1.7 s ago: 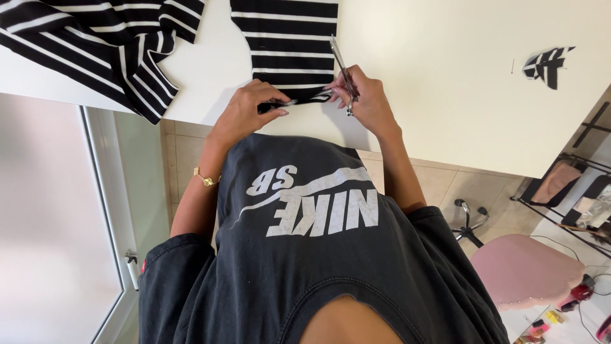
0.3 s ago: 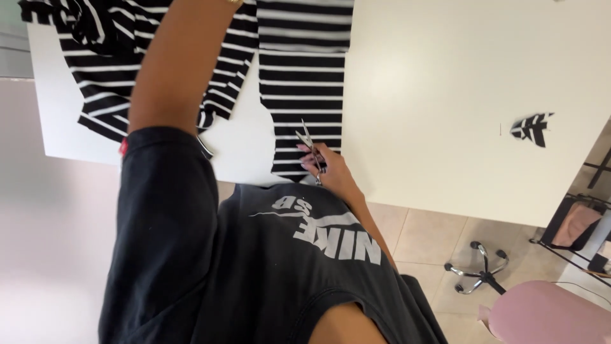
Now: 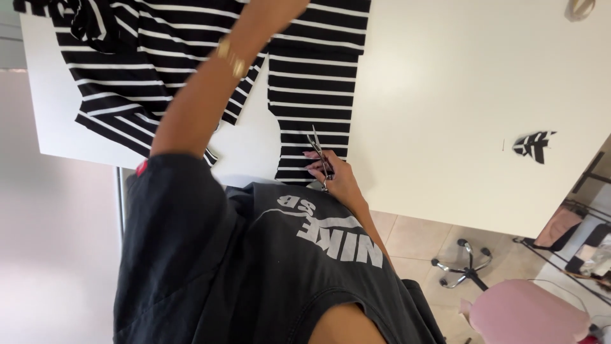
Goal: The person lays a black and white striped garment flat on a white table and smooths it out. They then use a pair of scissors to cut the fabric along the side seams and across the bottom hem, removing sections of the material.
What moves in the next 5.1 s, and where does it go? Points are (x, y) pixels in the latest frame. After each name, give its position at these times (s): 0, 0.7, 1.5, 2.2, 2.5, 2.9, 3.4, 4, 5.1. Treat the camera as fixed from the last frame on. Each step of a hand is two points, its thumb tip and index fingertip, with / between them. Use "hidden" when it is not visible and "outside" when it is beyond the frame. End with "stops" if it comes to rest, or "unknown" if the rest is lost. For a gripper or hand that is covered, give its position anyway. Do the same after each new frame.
black and white striped garment: (315, 55) (312, 41) (333, 63) (332, 134) (334, 130) (327, 130) (323, 120) (326, 122) (323, 140)
metal scissors: (321, 157) (354, 95) (398, 15) (413, 120) (402, 111) (396, 128) (382, 118) (384, 114) (327, 191)

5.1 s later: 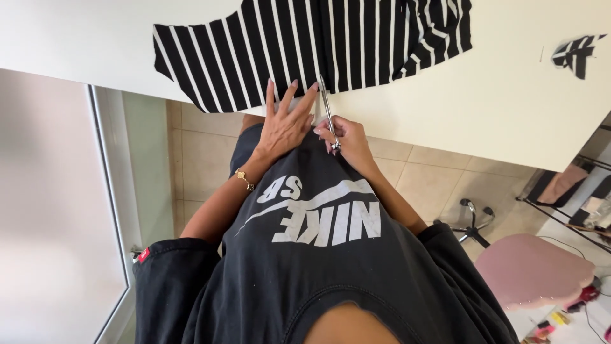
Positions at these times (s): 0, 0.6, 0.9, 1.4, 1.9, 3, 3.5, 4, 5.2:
metal scissors: (328, 115) (330, 118) (330, 113) (331, 114) (329, 108) (328, 95) (327, 86) (328, 78) (324, 66)
left hand: (313, 113)/(318, 88) (313, 113)/(316, 86) (313, 113)/(315, 87) (313, 114)/(316, 88) (312, 113)/(315, 94) (310, 115)/(315, 100) (310, 116)/(315, 99) (311, 117)/(316, 101) (309, 119)/(323, 104)
right hand: (318, 130)/(321, 130) (316, 133)/(323, 136) (314, 127)/(320, 131) (314, 128)/(322, 133) (313, 121)/(322, 127) (311, 109)/(322, 118) (311, 102)/(323, 112) (311, 94)/(320, 105) (304, 81)/(317, 92)

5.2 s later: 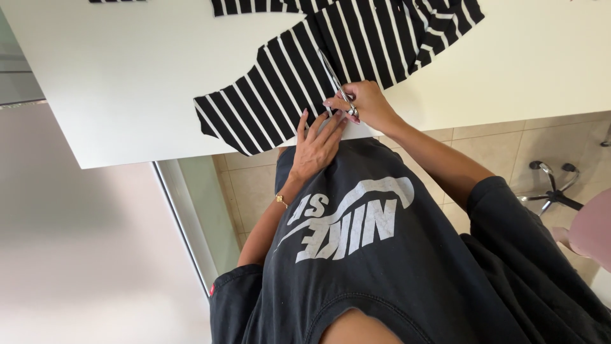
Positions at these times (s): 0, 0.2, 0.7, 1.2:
right hand: (324, 103)/(338, 108) (321, 97)/(336, 104) (320, 97)/(335, 102) (315, 92)/(330, 96)

